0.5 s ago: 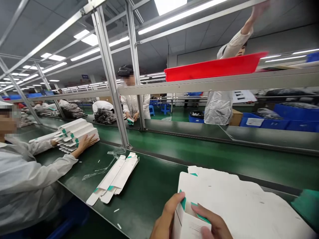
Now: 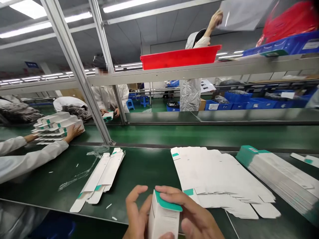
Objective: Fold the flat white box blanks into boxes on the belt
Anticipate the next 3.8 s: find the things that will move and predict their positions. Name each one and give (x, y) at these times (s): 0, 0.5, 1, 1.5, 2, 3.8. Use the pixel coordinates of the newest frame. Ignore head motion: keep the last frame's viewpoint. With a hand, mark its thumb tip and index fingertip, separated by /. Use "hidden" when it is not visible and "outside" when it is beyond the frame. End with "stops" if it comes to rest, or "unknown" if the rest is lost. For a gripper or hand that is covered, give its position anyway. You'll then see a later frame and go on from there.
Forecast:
white and teal carton: hidden outside outside outside outside (140, 175)

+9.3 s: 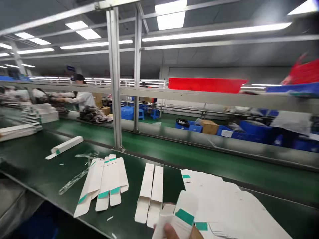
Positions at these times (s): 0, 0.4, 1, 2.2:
white and teal carton: hidden outside outside (183, 219)

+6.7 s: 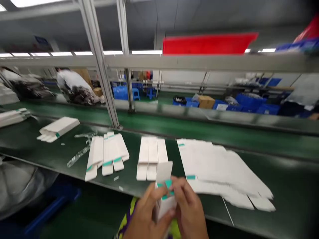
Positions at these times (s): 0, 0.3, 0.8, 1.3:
white and teal carton: (164, 198) (161, 208) (160, 218) (158, 217)
right hand: (172, 181)/(169, 186) (170, 183)/(167, 177) (165, 190)/(164, 181) (166, 187)/(163, 178)

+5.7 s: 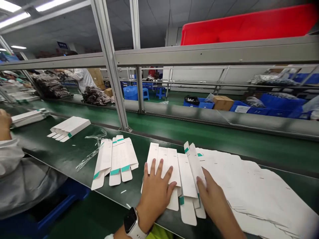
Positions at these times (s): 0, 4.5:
white and teal carton: (196, 171) (169, 227)
left hand: (174, 179)/(171, 165) (163, 217)/(155, 190)
right hand: (198, 173)/(196, 165) outside/(175, 189)

